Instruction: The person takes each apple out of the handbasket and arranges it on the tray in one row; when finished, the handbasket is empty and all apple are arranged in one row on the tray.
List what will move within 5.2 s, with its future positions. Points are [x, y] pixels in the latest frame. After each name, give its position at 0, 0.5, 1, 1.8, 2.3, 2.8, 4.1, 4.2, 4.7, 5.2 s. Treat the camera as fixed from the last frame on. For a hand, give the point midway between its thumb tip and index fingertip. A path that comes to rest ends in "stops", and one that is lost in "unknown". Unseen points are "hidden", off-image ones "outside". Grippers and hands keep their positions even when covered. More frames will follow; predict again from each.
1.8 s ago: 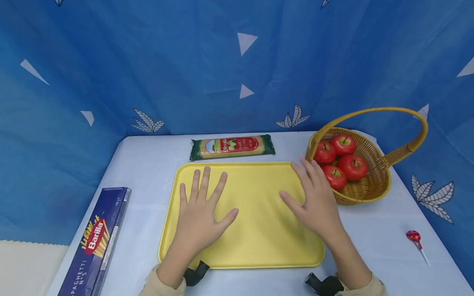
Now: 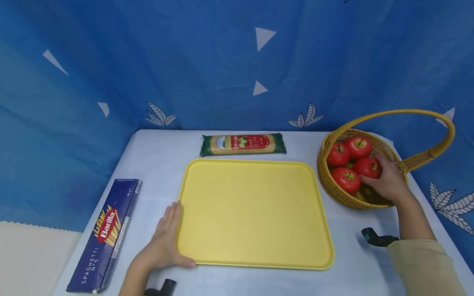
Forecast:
red apple: [367, 169] [367, 169] [378, 165] [293, 173] [220, 181] [194, 186] stops
right hand: [371, 165] [370, 168] [381, 162] [290, 171] [215, 182] [189, 187] [283, 175] [305, 172] [351, 171] [348, 175]

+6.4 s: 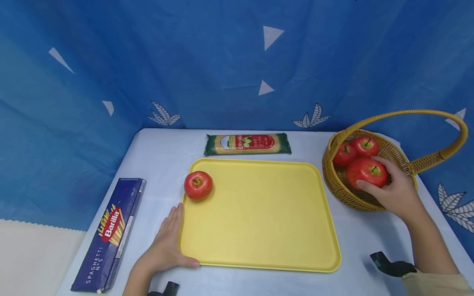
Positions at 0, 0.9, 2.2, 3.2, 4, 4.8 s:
red apple: [367, 173] [262, 186] [230, 184] stops
right hand: [367, 170] [258, 186] [226, 182] [337, 159] [343, 151] [347, 153]

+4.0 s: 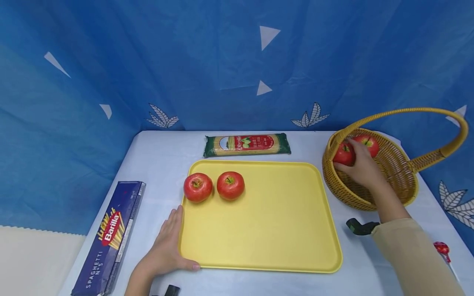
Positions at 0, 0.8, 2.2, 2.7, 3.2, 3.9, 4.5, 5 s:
red apple: [344, 154] [348, 156] [280, 186] [264, 187] stops
right hand: [342, 151] [347, 152] [276, 186] [260, 188] [254, 188] [309, 169] [363, 142] [367, 131]

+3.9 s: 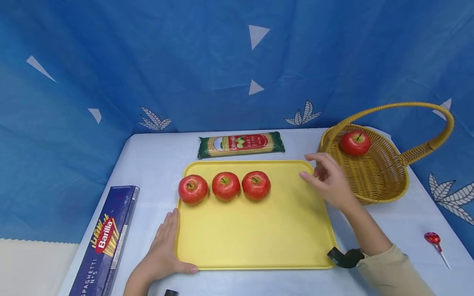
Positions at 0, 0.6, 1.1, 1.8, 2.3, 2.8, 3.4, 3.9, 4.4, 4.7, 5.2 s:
red apple: [355, 143] [355, 143] [353, 143] [353, 143] [353, 147] [363, 152] [356, 167] [312, 181] [290, 187] [287, 188] [286, 186]
right hand: [303, 166] [355, 138] [358, 128] [356, 137] [353, 148] [360, 150] [350, 168] [305, 183] [285, 188] [283, 189] [281, 185]

